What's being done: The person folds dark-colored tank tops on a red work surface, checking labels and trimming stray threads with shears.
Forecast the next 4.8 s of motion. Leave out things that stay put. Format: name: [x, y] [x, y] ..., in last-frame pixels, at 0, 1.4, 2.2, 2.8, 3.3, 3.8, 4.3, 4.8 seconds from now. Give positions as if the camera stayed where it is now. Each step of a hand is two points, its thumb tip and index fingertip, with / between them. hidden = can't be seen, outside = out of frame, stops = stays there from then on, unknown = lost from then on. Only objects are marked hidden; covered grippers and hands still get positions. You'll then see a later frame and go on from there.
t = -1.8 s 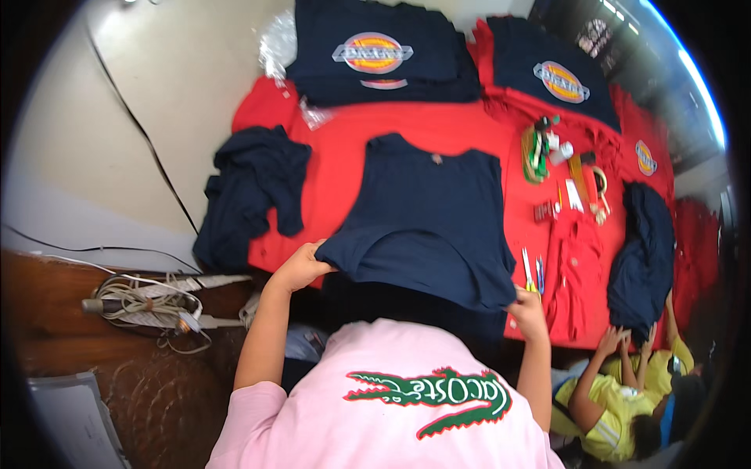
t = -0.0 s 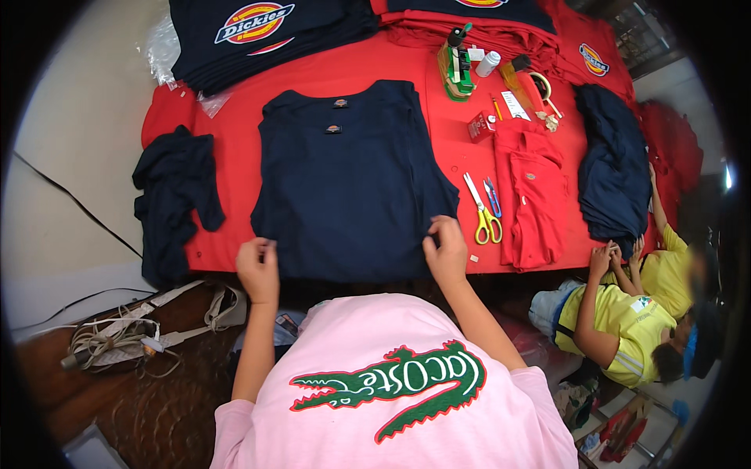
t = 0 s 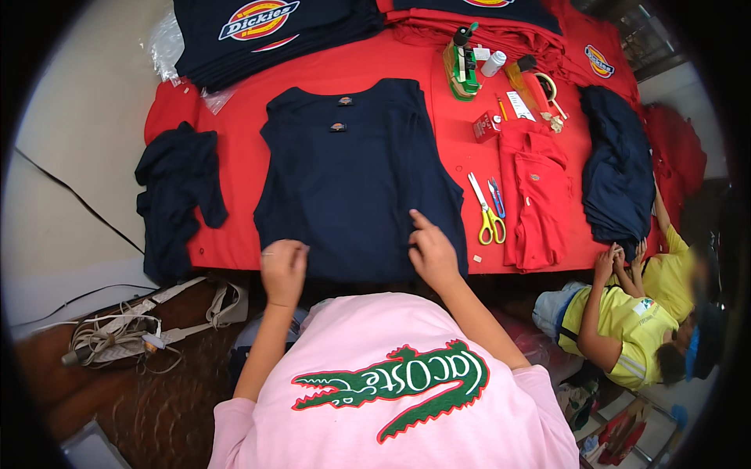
navy Dickies tank top: [354, 205] [366, 208] [350, 208] [357, 215] [339, 202] [347, 234] [370, 162] [370, 177]
left hand: [298, 245]/[293, 244] [334, 266]/[337, 243] [276, 224]/[271, 215] [373, 171]/[367, 140] [259, 219]/[246, 209] [217, 246]/[215, 229] [226, 96]/[216, 81] [301, 243]/[289, 214]
right hand: [419, 242]/[422, 236] [355, 138]/[348, 114] [410, 261]/[421, 242] [404, 254]/[405, 233] [398, 245]/[401, 235] [475, 243]/[462, 240] [516, 107]/[513, 97] [445, 264]/[447, 240]

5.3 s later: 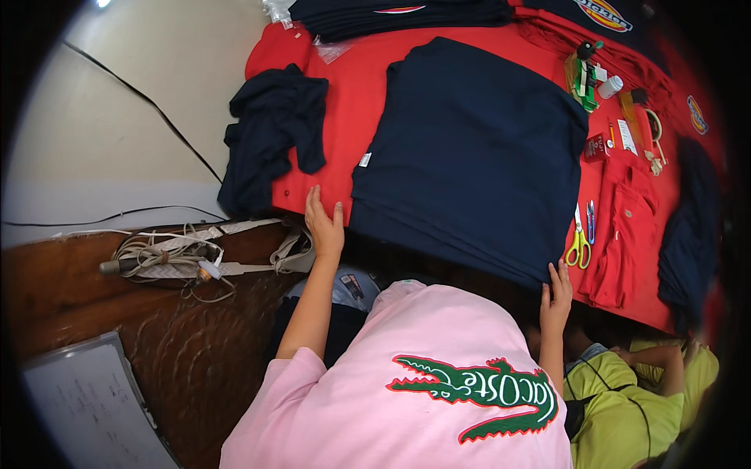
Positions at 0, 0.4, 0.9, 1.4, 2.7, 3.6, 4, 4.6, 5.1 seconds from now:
navy Dickies tank top: [469, 164] [472, 163] [477, 145] [480, 142] [475, 153] [503, 185] [522, 166] [474, 213] [470, 203]
left hand: [341, 204]/[318, 185] [349, 200]/[358, 183] [356, 154]/[353, 146] [463, 224]/[471, 190] [436, 228]/[433, 235] [417, 220]/[424, 206] [563, 248]/[570, 247] [463, 211]/[450, 176] [469, 227]/[475, 202]
right hand: [548, 286]/[553, 265] [554, 287]/[558, 267] [576, 241]/[578, 234] [483, 217]/[482, 188] [485, 255]/[486, 251] [653, 206]/[651, 205] [547, 200]/[590, 163] [492, 215]/[484, 211] [576, 201]/[535, 184]

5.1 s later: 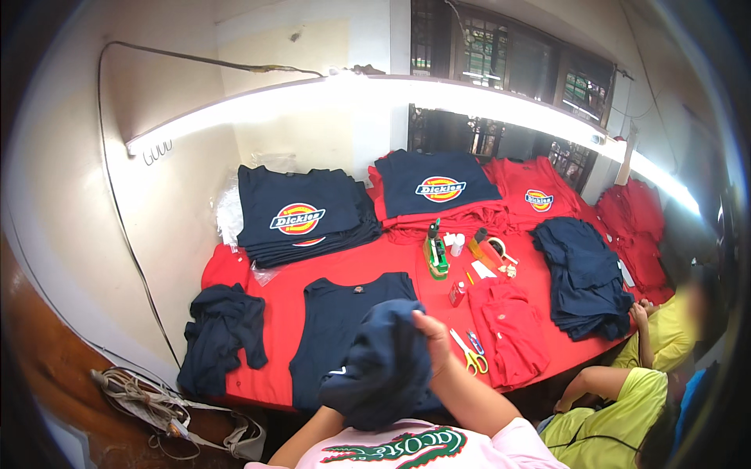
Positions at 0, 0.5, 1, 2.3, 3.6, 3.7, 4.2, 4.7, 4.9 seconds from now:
navy Dickies tank top: [381, 366] [362, 336] [343, 264] [369, 282] [365, 356] [363, 348] [367, 343] [370, 343] [387, 348]
left hand: [383, 378]/[385, 364] [275, 362]/[273, 346] [237, 269]/[216, 268] [230, 332]/[222, 304] [284, 438]/[286, 434] [295, 420]/[296, 416] [343, 366]/[328, 342] [356, 331]/[356, 318] [355, 326]/[355, 316]
right hand: [417, 319]/[391, 320] [452, 332]/[435, 318] [460, 270]/[454, 219] [556, 256]/[556, 253] [467, 424]/[463, 421] [455, 408]/[453, 401] [412, 360]/[423, 336] [461, 359]/[459, 346] [487, 353]/[490, 347]

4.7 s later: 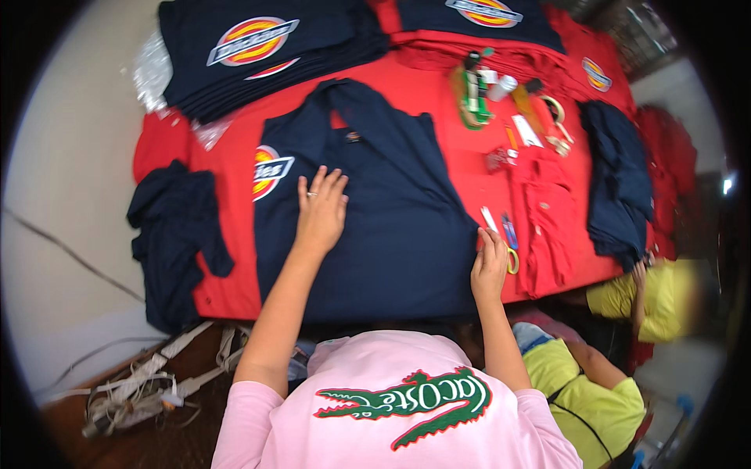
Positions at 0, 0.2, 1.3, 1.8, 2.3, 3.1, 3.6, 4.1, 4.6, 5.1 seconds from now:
navy Dickies tank top: [364, 217] [387, 221] [354, 226] [362, 247] [361, 250] [361, 247] [359, 249] [362, 248] stops
blue thread snips: [509, 231] [509, 231] [380, 240] [391, 269] [396, 269] [394, 270] [396, 277] [395, 278] [386, 275] [400, 274]
left hand: [344, 200]/[342, 179] [340, 190]/[340, 175] [345, 258]/[343, 246] [363, 269]/[356, 263] [363, 274]/[355, 268] [360, 273]/[356, 269] [349, 263]/[347, 277] [354, 263]/[352, 280] [354, 267]/[353, 284] [359, 268]/[356, 276]
right hand: [483, 248]/[484, 231] [511, 243]/[516, 235] [375, 251]/[376, 235] [383, 278]/[390, 259] [388, 279]/[394, 261] [387, 282]/[390, 267] [379, 286]/[390, 272] [380, 280]/[393, 274] [374, 283]/[385, 275] [381, 277]/[382, 262]

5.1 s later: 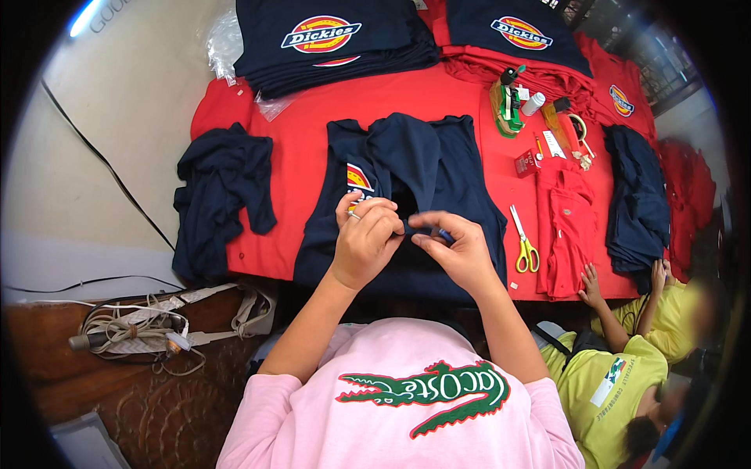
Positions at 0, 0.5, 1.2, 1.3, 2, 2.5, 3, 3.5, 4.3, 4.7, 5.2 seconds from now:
navy Dickies tank top: [408, 205] [408, 205] [418, 213] [418, 212] [410, 222] [411, 211] [513, 188] [500, 118] [400, 187] [399, 208] [404, 198]
blue thread snips: [437, 234] [418, 239] [485, 254] [485, 253] hidden hidden [708, 281] [686, 168] hidden hidden hidden
left hand: [400, 227]/[398, 230] [403, 218]/[406, 222] [406, 230]/[407, 221] [406, 230]/[407, 220] [363, 259]/[342, 226] [382, 258]/[336, 227] [344, 247]/[361, 224] [124, 133]/[121, 104] [306, 254]/[297, 246] [293, 272]/[288, 269] [393, 261]/[398, 236]
right hand: [420, 235]/[422, 223] [423, 233]/[421, 222] [499, 244]/[476, 287] [485, 233]/[468, 266] [494, 141]/[486, 138] [376, 217]/[360, 202] unknown

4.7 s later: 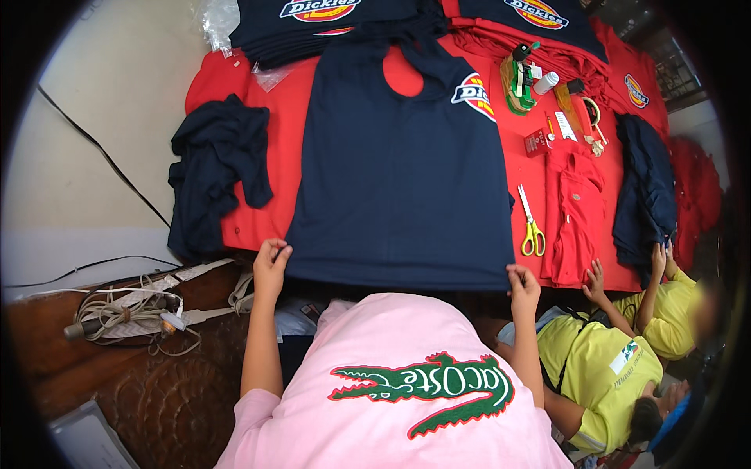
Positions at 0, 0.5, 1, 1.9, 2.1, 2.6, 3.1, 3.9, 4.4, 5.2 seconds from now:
navy Dickies tank top: [401, 182] [407, 171] [406, 172] [456, 155] [450, 161] [458, 181] [455, 178] [446, 178] [441, 184] [422, 170]
blue thread snips: hidden hidden [480, 228] [468, 179] [462, 186] [473, 210] [463, 213] [455, 206] [450, 206] [505, 214]
left hand: [291, 247]/[285, 244] [394, 237]/[399, 211] [352, 196]/[336, 166] [429, 184]/[423, 174] [424, 194]/[423, 181] [418, 203]/[424, 195] [414, 206]/[425, 199] [409, 207]/[423, 203] [408, 211]/[421, 205] outside
right hand: [511, 271]/[508, 267] [449, 225]/[442, 200] [481, 229]/[487, 204] [465, 189]/[472, 168] [461, 195]/[468, 173] [461, 224]/[467, 198] [455, 224]/[456, 200] [449, 219]/[450, 195] [447, 218]/[448, 198] [500, 222]/[506, 209]

